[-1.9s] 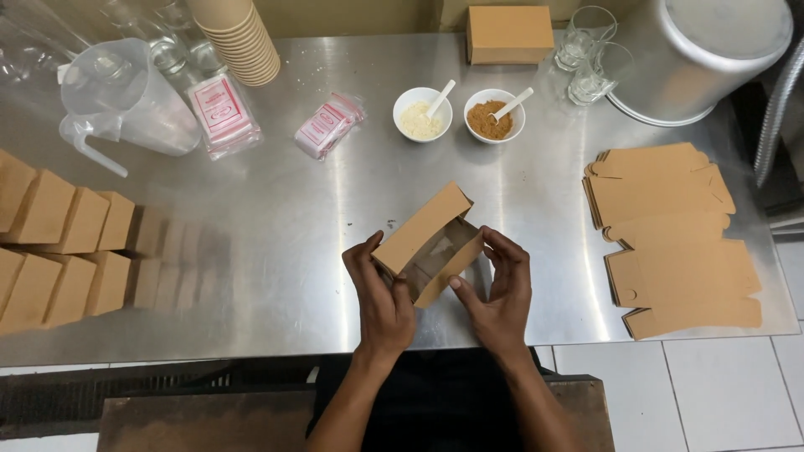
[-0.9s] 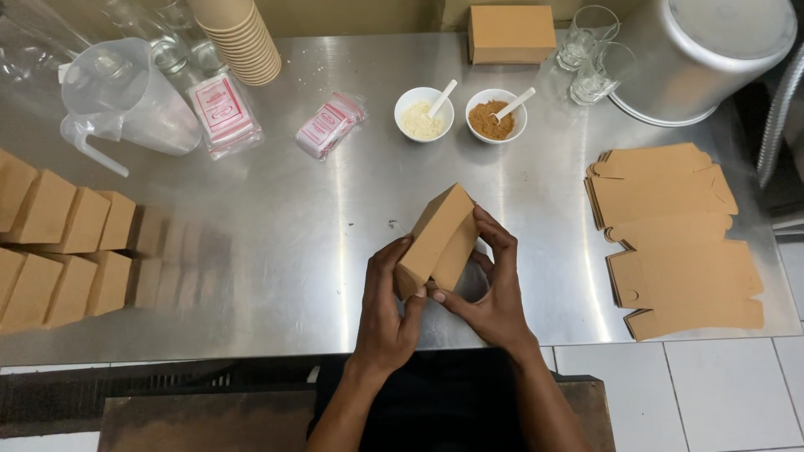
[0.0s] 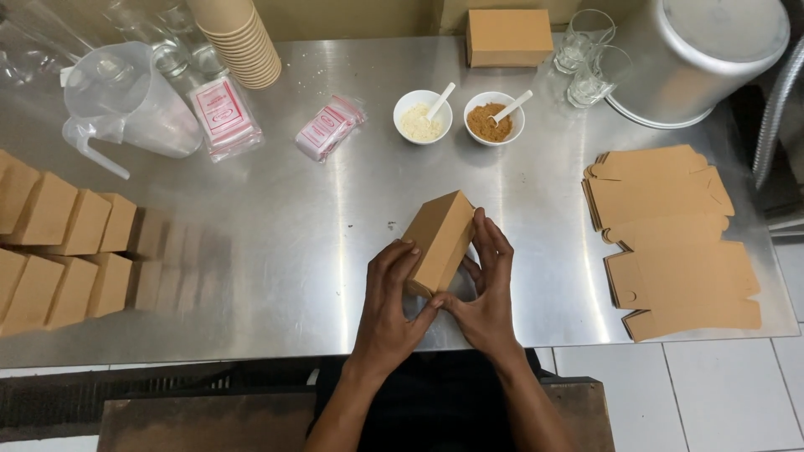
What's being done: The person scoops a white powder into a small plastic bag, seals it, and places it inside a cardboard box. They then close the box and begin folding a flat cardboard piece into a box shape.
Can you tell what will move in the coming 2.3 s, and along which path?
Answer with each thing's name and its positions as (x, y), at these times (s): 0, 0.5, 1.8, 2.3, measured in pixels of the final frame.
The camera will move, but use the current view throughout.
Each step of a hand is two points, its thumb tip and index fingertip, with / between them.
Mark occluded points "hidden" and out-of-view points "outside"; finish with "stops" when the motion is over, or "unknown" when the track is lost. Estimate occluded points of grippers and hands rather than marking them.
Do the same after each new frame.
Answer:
brown cardboard box: (438, 242) (436, 249) (440, 233) (372, 97)
left hand: (443, 293)/(418, 250) (428, 294)/(434, 268) (406, 262)/(393, 224) (330, 139)/(306, 107)
right hand: (437, 299)/(485, 222) (498, 241)/(485, 220) (480, 254)/(489, 250) (453, 230)/(457, 223)

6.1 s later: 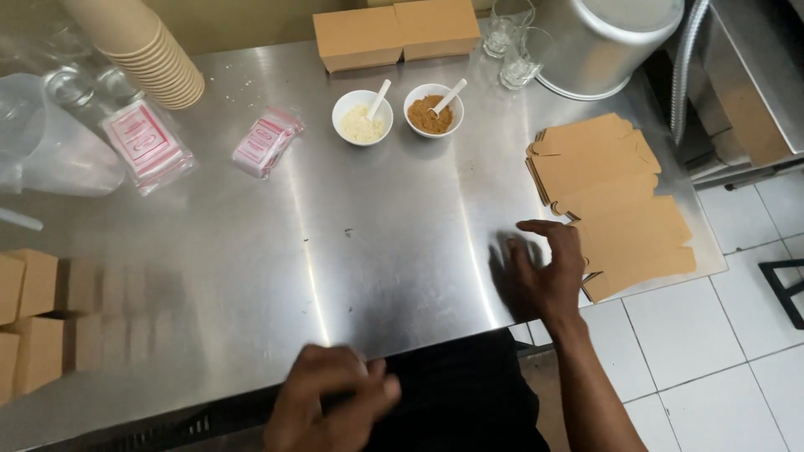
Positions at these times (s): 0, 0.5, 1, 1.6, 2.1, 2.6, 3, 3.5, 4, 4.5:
flat die-cut cardboard box blank: (611, 203) (612, 203) (614, 202) (610, 224) (418, 284) (413, 252) (410, 251) (398, 252) (376, 252) (370, 250)
left hand: (402, 389)/(383, 384) (364, 298)/(363, 280) (362, 296)/(361, 279) (361, 291)/(359, 278) (305, 294)/(291, 258) (323, 281)/(309, 261) (371, 294)/(367, 264) (386, 311)/(362, 271) (434, 235)/(430, 202) (428, 207)/(412, 163)
right hand: (516, 241)/(520, 227) (570, 266)/(585, 246) (609, 256)/(606, 252) (651, 275)/(659, 281) (506, 233)/(508, 248) (497, 232)/(522, 199) (497, 251)/(513, 231) (475, 273)/(489, 250) (458, 274)/(456, 245) (444, 293)/(435, 258)

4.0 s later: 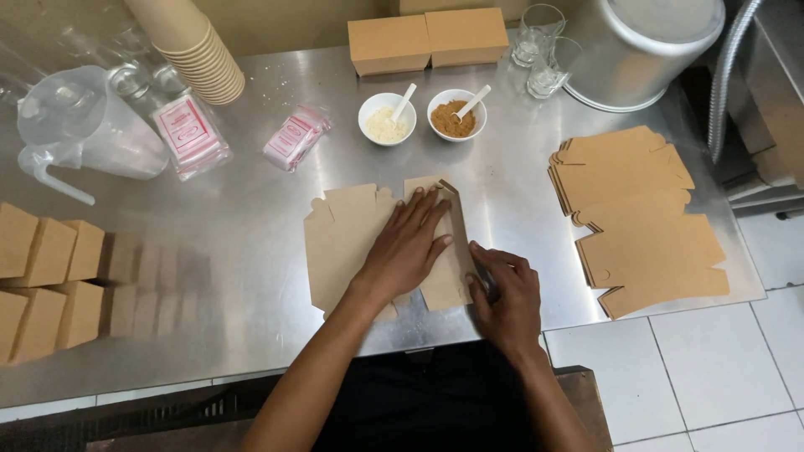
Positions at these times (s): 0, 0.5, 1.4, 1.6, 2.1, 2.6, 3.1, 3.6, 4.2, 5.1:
left hand: (450, 236)/(448, 204) (446, 209)/(433, 165) (462, 282)/(450, 194) (465, 284)/(450, 192) (469, 286)/(446, 189) (467, 286)/(447, 190) (463, 289)/(449, 186) (466, 289)/(448, 190) (465, 288)/(447, 189) (459, 290)/(443, 175)
right hand: (472, 277)/(471, 248) (456, 295)/(450, 259) (455, 277)/(453, 230) (451, 256)/(448, 211) (443, 242)/(446, 196) (453, 292)/(455, 236) (470, 323)/(464, 267) (446, 241)/(448, 198) (448, 260)/(451, 218) (446, 266)/(470, 229)

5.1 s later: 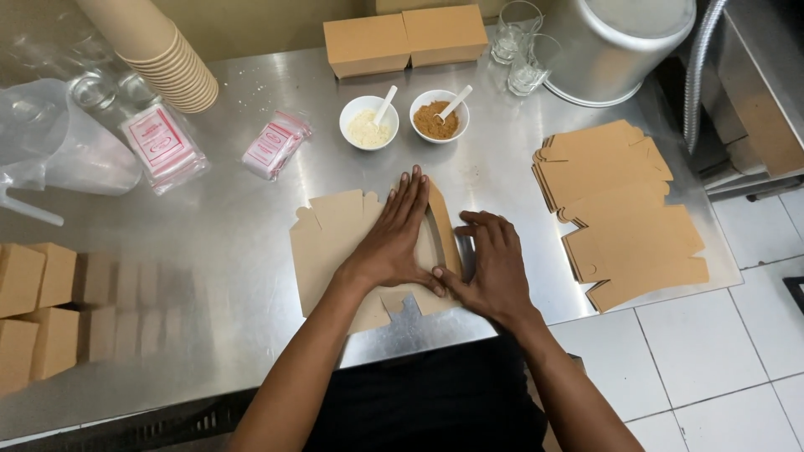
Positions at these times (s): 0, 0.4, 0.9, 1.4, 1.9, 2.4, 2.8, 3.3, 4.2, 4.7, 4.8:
flat die-cut cardboard box blank: (376, 255) (384, 257) (393, 249) (392, 251) (376, 253) stops
left hand: (449, 294)/(427, 179) (434, 257)/(410, 172) (411, 289)/(382, 222) (429, 283)/(398, 215) (328, 235)/(319, 200) (384, 252)/(379, 221) stops
right hand: (435, 271)/(457, 231) (463, 261)/(470, 255) (484, 253)/(481, 253) (463, 291)/(453, 251) (407, 316)/(405, 263) (408, 323)/(401, 269) (416, 316)/(409, 263) (399, 264)/(394, 217) (416, 320)/(407, 263) (415, 296)/(404, 248) (409, 281)/(399, 235)

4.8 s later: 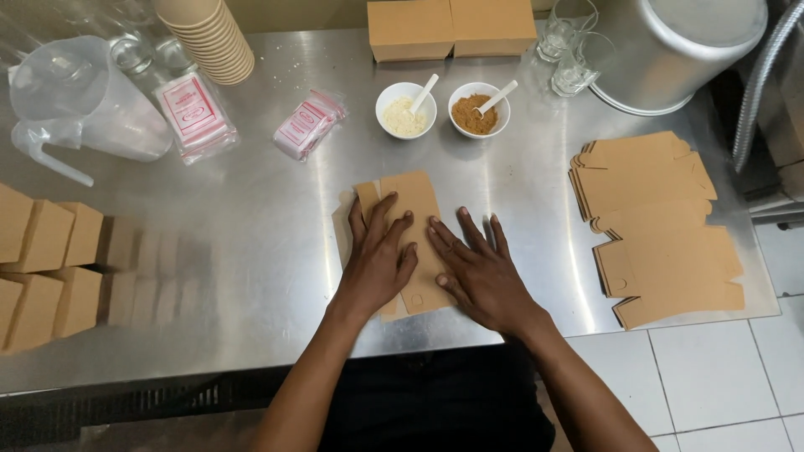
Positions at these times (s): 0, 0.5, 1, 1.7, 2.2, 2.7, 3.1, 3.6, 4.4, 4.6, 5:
flat die-cut cardboard box blank: (397, 246) (397, 247) (396, 244) (415, 244) (436, 240) (437, 241) (440, 243) (450, 242) stops
left hand: (411, 247)/(409, 217) (412, 245)/(409, 216) (414, 244)/(410, 217) (519, 234)/(495, 163) (489, 276)/(476, 227) (357, 280)/(340, 287) (363, 274)/(356, 280) (408, 284)/(396, 264) (457, 297)/(448, 266) (461, 304)/(449, 266) (427, 303)/(445, 265)
right hand: (433, 276)/(425, 229) (418, 237)/(418, 195) (437, 313)/(434, 258) (548, 272)/(529, 239) (563, 297)/(576, 268) (438, 257)/(426, 222) (428, 262)/(421, 221) (420, 266)/(418, 220) (481, 217)/(462, 200) (462, 230)/(480, 179) (468, 229)/(453, 200)

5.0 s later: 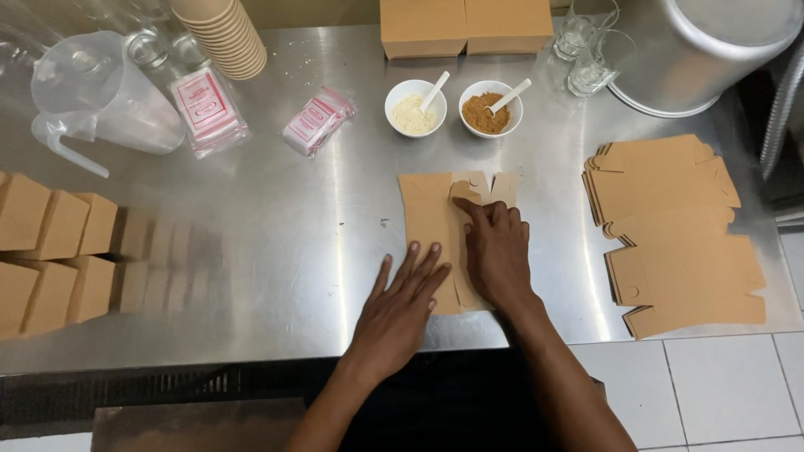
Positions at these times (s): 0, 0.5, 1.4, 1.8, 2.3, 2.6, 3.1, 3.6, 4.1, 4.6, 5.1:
flat die-cut cardboard box blank: (456, 242) (454, 242) (452, 243) (451, 242) (450, 242) (451, 242) (451, 242) (486, 254) (461, 255) (467, 254) (470, 254)
left hand: (429, 302)/(448, 265) (410, 247)/(413, 207) (426, 333)/(415, 273) (433, 362)/(419, 296) (430, 297)/(417, 244) (426, 255)/(413, 209) (428, 244)/(408, 203) (411, 252)/(418, 216) (373, 294)/(355, 251) (393, 303)/(378, 252) (419, 308)/(415, 264)
right hand: (474, 229)/(459, 199) (460, 229)/(452, 204) (464, 231)/(456, 199) (463, 229)/(455, 199) (460, 230)/(453, 204) (459, 230)/(453, 203) (485, 227)/(501, 182) (460, 263)/(448, 231) (406, 289)/(401, 242) (407, 289)/(400, 241) (429, 265)/(416, 242)

